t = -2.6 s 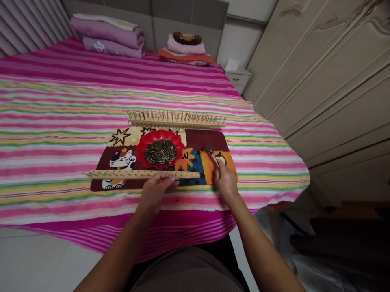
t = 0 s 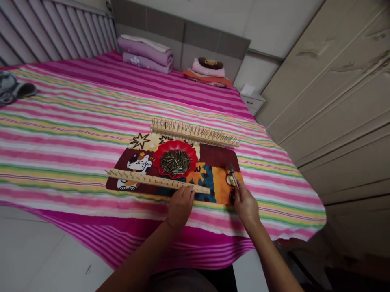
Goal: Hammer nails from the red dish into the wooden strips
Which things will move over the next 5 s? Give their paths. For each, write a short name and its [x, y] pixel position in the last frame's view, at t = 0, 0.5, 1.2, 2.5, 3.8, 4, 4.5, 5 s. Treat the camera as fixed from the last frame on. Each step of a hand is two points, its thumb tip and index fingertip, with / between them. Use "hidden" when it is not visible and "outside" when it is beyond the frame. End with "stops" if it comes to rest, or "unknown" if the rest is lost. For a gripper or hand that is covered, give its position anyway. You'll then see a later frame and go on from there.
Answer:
claw hammer with black handle: [236, 183] [235, 186] [235, 186] [235, 186] [232, 199] [226, 210] [222, 208] [235, 182]
left hand: [193, 191]/[195, 189] [170, 166]/[172, 165] [175, 159]/[174, 161] [198, 190]/[198, 188] stops
right hand: [236, 190]/[236, 179] [234, 192]/[235, 182] [234, 192]/[235, 181] [234, 192]/[236, 181] [235, 205]/[230, 192] [228, 217]/[220, 201] [225, 216]/[218, 197] [235, 190]/[236, 179]

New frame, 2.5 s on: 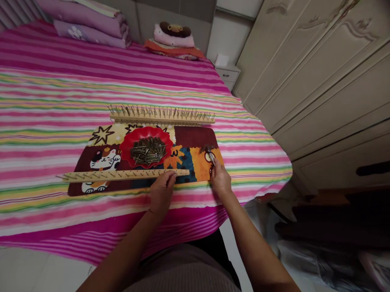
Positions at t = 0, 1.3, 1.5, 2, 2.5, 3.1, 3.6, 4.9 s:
claw hammer with black handle: [214, 163] [208, 176] [201, 187] [195, 187] [213, 159] stops
left hand: [174, 175]/[176, 173] [175, 174]/[176, 173] [175, 174]/[177, 174] [175, 175]/[177, 174] [174, 177]/[177, 173] [145, 151]/[144, 151] [145, 142]/[140, 144] [142, 145]/[143, 144]
right hand: [213, 168]/[215, 158] [210, 181]/[206, 169] [203, 194]/[196, 180] [199, 194]/[191, 178] [214, 166]/[213, 156] stops

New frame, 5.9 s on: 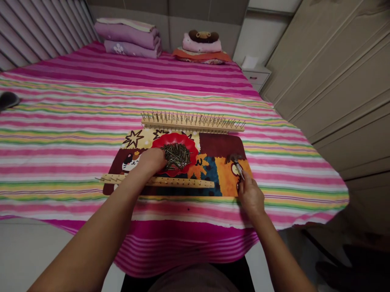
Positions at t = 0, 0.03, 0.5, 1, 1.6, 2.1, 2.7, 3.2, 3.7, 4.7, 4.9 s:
claw hammer with black handle: [241, 174] [241, 175] [241, 174] [241, 175] [241, 175] [241, 175] [241, 174] [241, 174] [241, 174] [238, 214] [232, 213]
left hand: [164, 161]/[162, 162] [163, 162]/[162, 162] [166, 164]/[162, 162] [163, 158]/[161, 161] [164, 156]/[163, 156] [164, 163]/[162, 163] [191, 167]/[189, 168] [206, 182]/[206, 185] [205, 180]/[206, 183] [204, 182]/[205, 186] [203, 183]/[204, 186]
right hand: [240, 181]/[242, 171] [240, 181]/[242, 171] [241, 180]/[242, 170] [241, 180]/[242, 170] [241, 181]/[242, 170] [241, 181]/[242, 170] [240, 180]/[241, 169] [240, 180]/[242, 169] [240, 180]/[241, 169] [242, 220]/[232, 202] [235, 221]/[226, 203]

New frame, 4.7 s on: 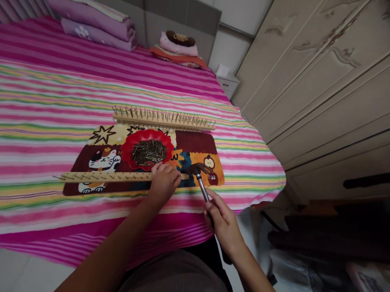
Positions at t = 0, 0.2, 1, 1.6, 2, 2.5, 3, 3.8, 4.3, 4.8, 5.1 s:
claw hammer with black handle: [206, 197] [201, 197] [213, 182] [216, 168] [217, 169] [216, 168] [216, 166] [216, 167] [216, 166] [214, 196] [209, 197]
small metal nail: hidden hidden hidden hidden hidden [151, 146] [184, 169] [186, 173] [186, 174] hidden hidden
left hand: [179, 175]/[180, 178] [178, 175]/[179, 179] [178, 175]/[178, 179] [141, 157]/[145, 157] [149, 155]/[150, 156] [154, 151]/[153, 149] [184, 170]/[184, 171] [186, 172]/[186, 176] [186, 173]/[185, 177] [186, 174]/[185, 179] [185, 175]/[185, 180]
right hand: [208, 201]/[202, 189] [204, 203]/[197, 190] [214, 189]/[211, 177] [217, 174]/[217, 166] [215, 173]/[217, 166] [213, 173]/[217, 165] [213, 173]/[217, 165] [214, 172]/[217, 164] [214, 173]/[217, 164] [217, 198]/[210, 187] [212, 202]/[204, 190]

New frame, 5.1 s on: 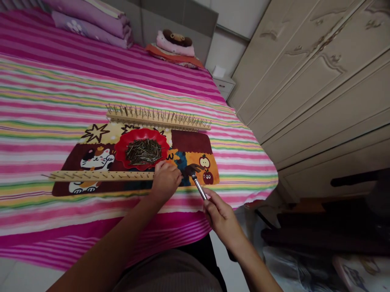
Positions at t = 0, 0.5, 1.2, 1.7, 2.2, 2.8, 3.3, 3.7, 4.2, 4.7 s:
claw hammer with black handle: [204, 195] [208, 192] [209, 168] [211, 175] stops
wooden strip studded with nails: [117, 176] [117, 176] [120, 178] [106, 231] [58, 274] [157, 196] [147, 188] [159, 185] [153, 185] [155, 181]
left hand: [180, 174]/[180, 180] [180, 174]/[179, 180] [170, 176]/[174, 177] [162, 240]/[165, 236] [137, 288]/[137, 285] [58, 272]/[63, 239] [88, 204]/[88, 189] [102, 184]/[107, 174] [105, 187]/[106, 180] [102, 187]/[104, 180]
right hand: [206, 201]/[199, 189] [209, 199]/[203, 185] [208, 175]/[208, 167] [149, 201]/[145, 208] [87, 230]/[89, 228] [160, 187]/[166, 189] [153, 182]/[156, 184] [161, 188]/[161, 188] [203, 189]/[203, 179] [207, 178]/[205, 177]

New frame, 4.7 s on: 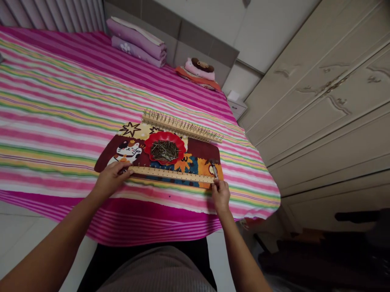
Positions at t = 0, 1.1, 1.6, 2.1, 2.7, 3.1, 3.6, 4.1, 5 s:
claw hammer with black handle: [217, 178] [218, 178] [226, 180] [227, 180] [227, 181] [227, 181] [227, 181] [230, 185] [149, 180]
small metal nail: hidden hidden hidden hidden [161, 146] [155, 144] [124, 151] [128, 161] [130, 167]
left hand: [131, 170]/[131, 166] [120, 167]/[119, 163] [161, 155]/[163, 158] [161, 156]/[161, 157] [159, 147]/[160, 147] [156, 145]/[154, 143] [126, 151]/[122, 150] [130, 161]/[127, 161] [129, 168]/[131, 168]
right hand: [214, 183]/[213, 182] [219, 185]/[218, 177] [221, 178]/[224, 181] [221, 178]/[224, 180] [221, 178]/[224, 180] [221, 178]/[224, 180] [220, 179]/[224, 182] [223, 186]/[226, 186] [152, 186]/[146, 172]

